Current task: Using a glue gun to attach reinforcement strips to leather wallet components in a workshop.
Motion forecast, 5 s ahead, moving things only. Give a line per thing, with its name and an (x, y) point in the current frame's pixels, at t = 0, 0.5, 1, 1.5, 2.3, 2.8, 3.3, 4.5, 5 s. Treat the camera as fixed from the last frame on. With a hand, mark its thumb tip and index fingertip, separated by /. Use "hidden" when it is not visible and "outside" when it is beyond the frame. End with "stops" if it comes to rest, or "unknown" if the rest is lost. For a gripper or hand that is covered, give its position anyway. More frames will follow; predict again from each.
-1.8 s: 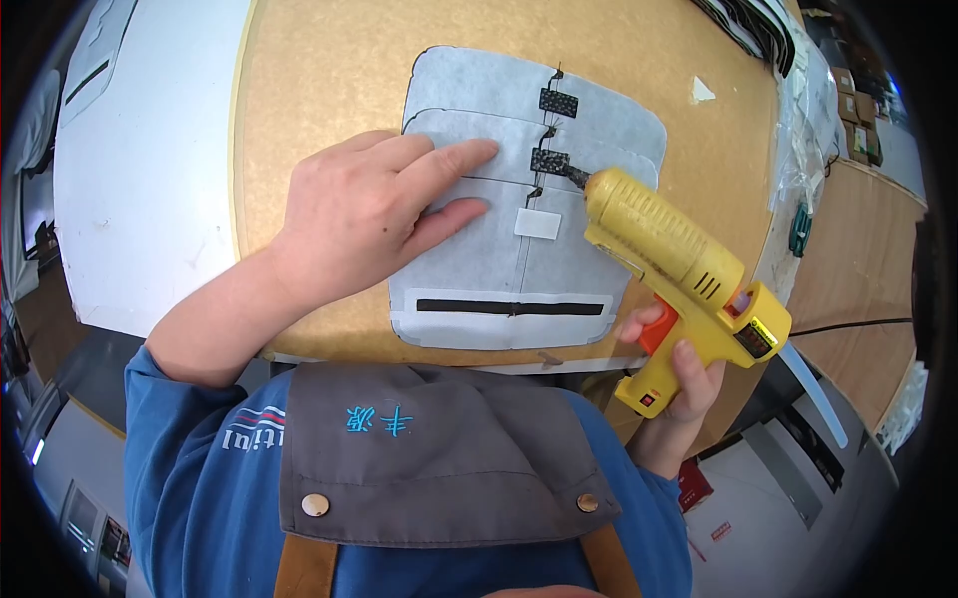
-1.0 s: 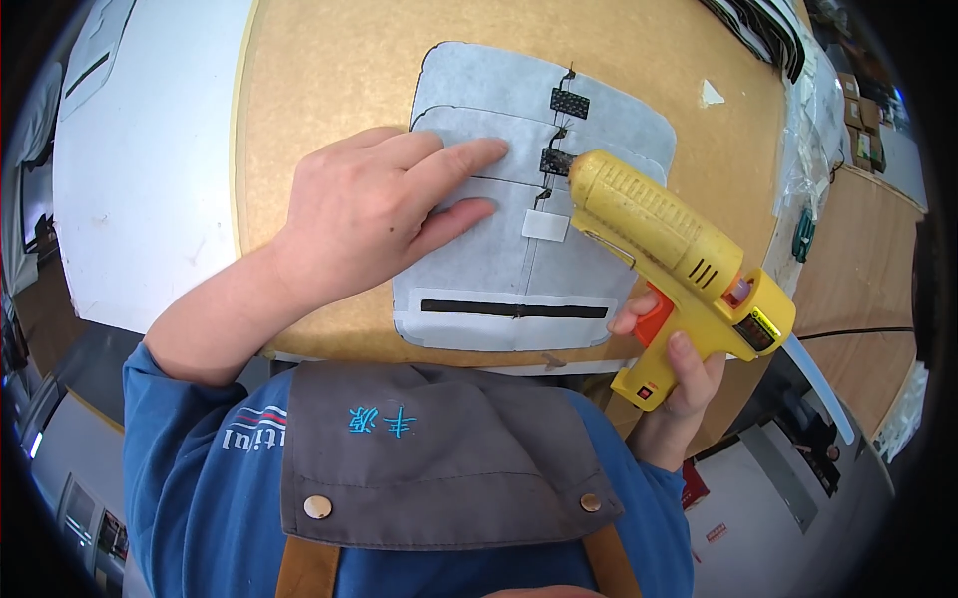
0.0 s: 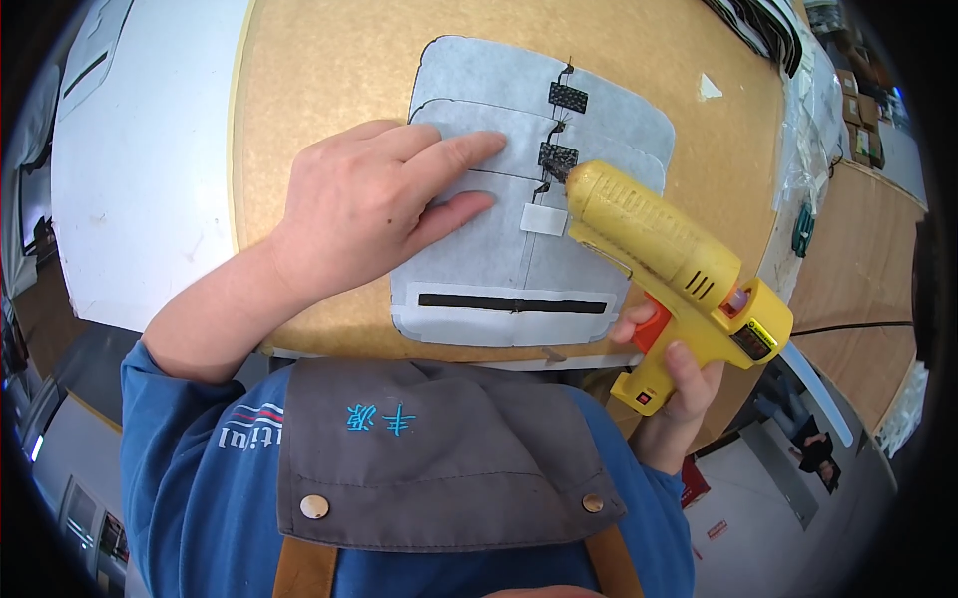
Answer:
yellow hot glue gun: (683, 277) (694, 279) (682, 267) (688, 269) (692, 280) (697, 272) (687, 266) (712, 288) (698, 299)
right hand: (671, 348)/(662, 284) (681, 348)/(672, 289) (671, 338)/(661, 272) (674, 338)/(665, 273) (679, 350)/(669, 284) (681, 338)/(671, 279) (673, 336)/(662, 273) (697, 355)/(674, 294) (682, 347)/(651, 297)

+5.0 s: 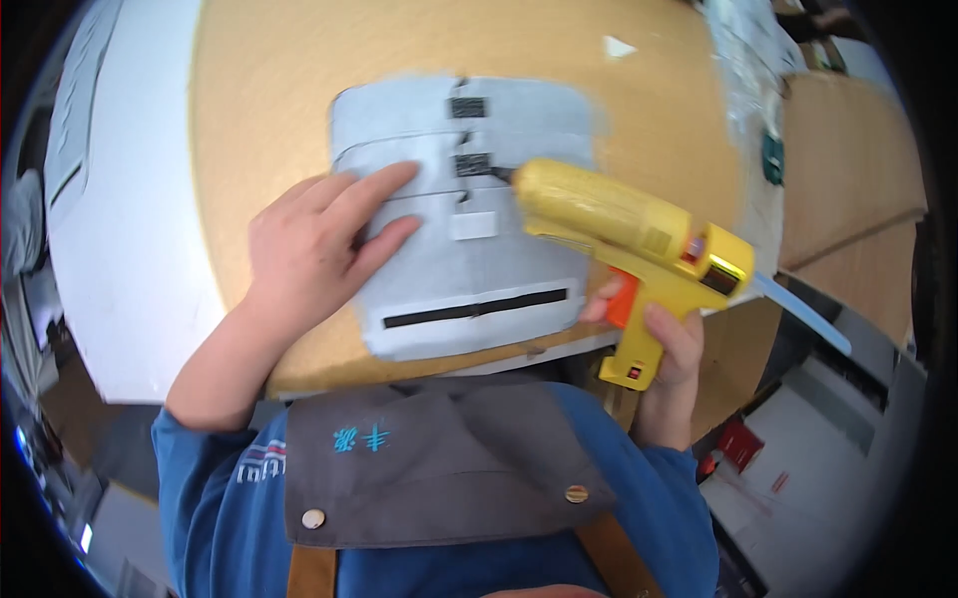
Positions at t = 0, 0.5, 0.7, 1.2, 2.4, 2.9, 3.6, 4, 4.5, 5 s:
yellow hot glue gun: (644, 250) (752, 250) (746, 247) stops
white reinforcement strip: hidden hidden hidden hidden (484, 163) (467, 160) (470, 160) (469, 161) (475, 162) (463, 160)
small bunch of white strips: hidden (286, 215) (360, 217) (384, 266) hidden hidden hidden hidden hidden hidden
left hand: (400, 224)/(416, 171) (299, 246)/(327, 150) (356, 236)/(372, 185) (387, 268)/(399, 271) (404, 177)/(411, 151) (418, 180)/(434, 156) (421, 192)/(459, 169) (421, 192)/(459, 167) (424, 195)/(460, 168) (405, 186)/(433, 162)
right hand: (651, 303)/(612, 264) (745, 268)/(716, 248) (752, 260)/(728, 242) (726, 254)/(721, 280) (515, 157)/(520, 164) (490, 153)/(504, 159) (510, 192)/(515, 160) (493, 222)/(486, 171) (496, 221)/(487, 170) (470, 215)/(473, 151)

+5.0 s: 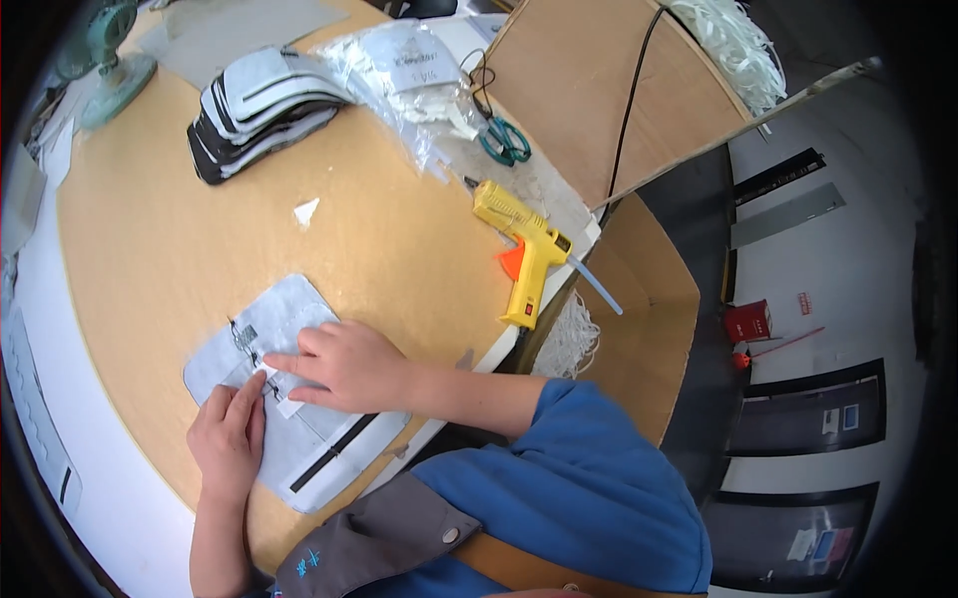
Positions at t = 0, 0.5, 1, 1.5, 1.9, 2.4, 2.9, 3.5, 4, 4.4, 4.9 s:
yellow hot glue gun: (528, 239) (528, 239) (535, 228) (557, 226) (555, 219) (350, 307) (335, 314) (344, 308) (335, 309) (353, 296) (358, 300)
left hand: (256, 402)/(257, 379) (250, 402)/(234, 363) (206, 392)/(198, 347) (214, 390)/(215, 363) (225, 392)/(227, 376) (236, 390)/(218, 366) stops
right hand: (299, 396)/(269, 360) (364, 329)/(359, 300) (531, 261)/(557, 262) (553, 265)/(554, 256) (546, 285)/(527, 225) (386, 352)/(359, 315) (374, 356)/(345, 321) (378, 352)/(354, 318) (368, 347)/(346, 320) (381, 335)/(363, 312) (390, 339)/(369, 320)

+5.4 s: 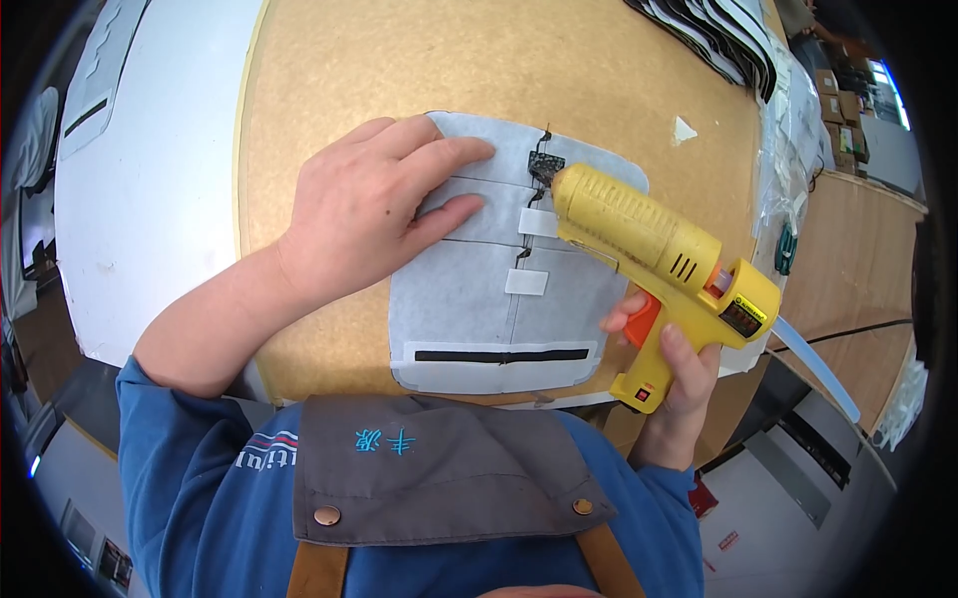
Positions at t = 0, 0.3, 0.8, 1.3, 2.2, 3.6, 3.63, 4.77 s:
yellow hot glue gun: (669, 268) (685, 272) (678, 267) (685, 259) (686, 265) (670, 267) (670, 267) (747, 323)
right hand: (665, 332)/(649, 277) (678, 334)/(660, 284) (672, 331)/(654, 278) (679, 322)/(661, 273) (680, 325)/(661, 276) (668, 329)/(648, 275) (668, 331)/(649, 277) (749, 352)/(718, 323)

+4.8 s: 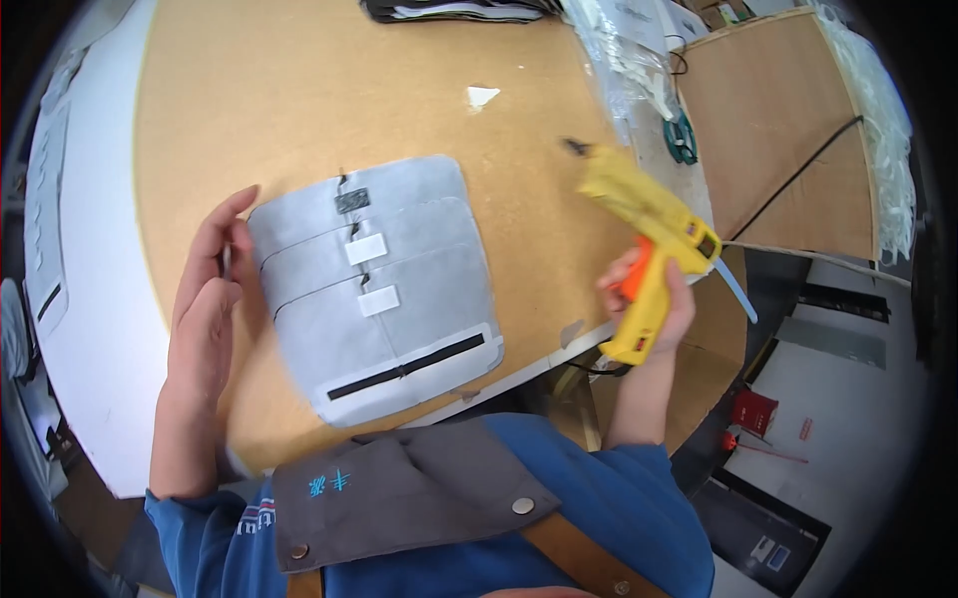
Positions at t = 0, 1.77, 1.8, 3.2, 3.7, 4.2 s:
yellow hot glue gun: (656, 232) (676, 235) stops
white reinforcement strip: hidden (384, 339) (386, 341) (391, 336) (398, 195) (360, 193)
small bunch of white strips: hidden (380, 335) (381, 338) (354, 259) (373, 238) (278, 226)
left hand: (238, 282)/(244, 196) (400, 353)/(386, 339) (398, 349)/(384, 335) (342, 285)/(364, 230) (353, 264)/(363, 230) (293, 221)/(281, 239)
right hand: (678, 258)/(629, 247) (425, 333)/(411, 318) (421, 338)/(406, 321) (424, 315)/(431, 310) (427, 184)/(438, 182) (386, 182)/(400, 183)

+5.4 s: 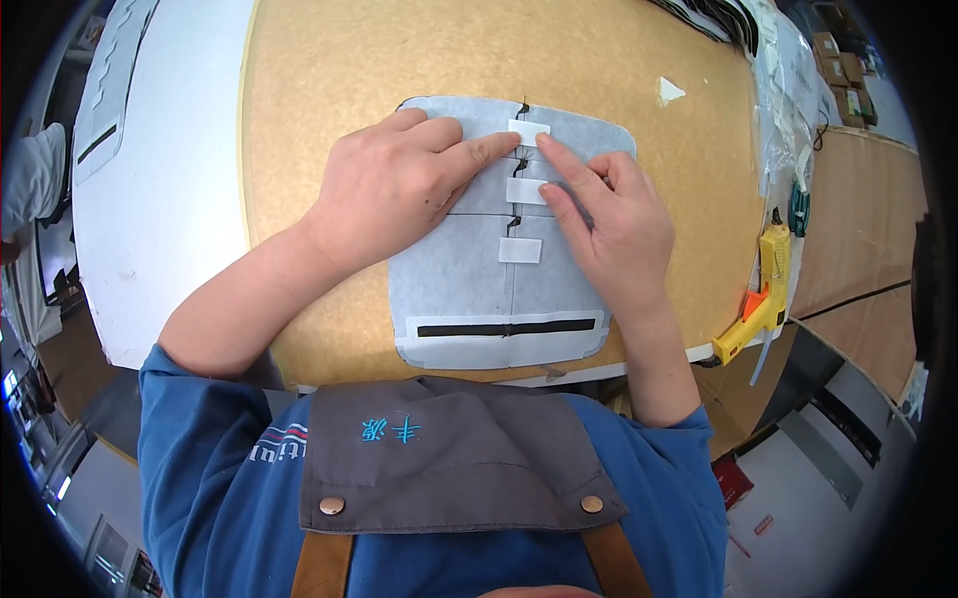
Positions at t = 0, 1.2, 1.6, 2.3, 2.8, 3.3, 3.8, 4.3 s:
grey leather wallet panel: (510, 236) (510, 236) (510, 236) (510, 236) (498, 215) (497, 217) (136, 180) (107, 181)
white reinforcement strip: (527, 191) (527, 191) (527, 191) (527, 191) (527, 191) (522, 188) (110, 166) (91, 164)
white reinforcement strip: (528, 133) (534, 136) (534, 136) (534, 136) (534, 136) (521, 129) (105, 130) (90, 136)
left hand: (467, 163)/(513, 138) (552, 29)/(594, 11) (580, 75)/(635, 51) (515, 73)/(517, 61) (392, 90)/(391, 94) (422, 215)/(398, 193) (94, 198)/(84, 163) (79, 195)/(65, 163)
right hand: (547, 194)/(547, 146) (614, 148)/(630, 110) (653, 142)/(652, 112) (588, 153)/(594, 129) (567, 157)/(571, 144) (578, 137)/(579, 126) (625, 127)/(618, 125) (644, 139)/(635, 137)

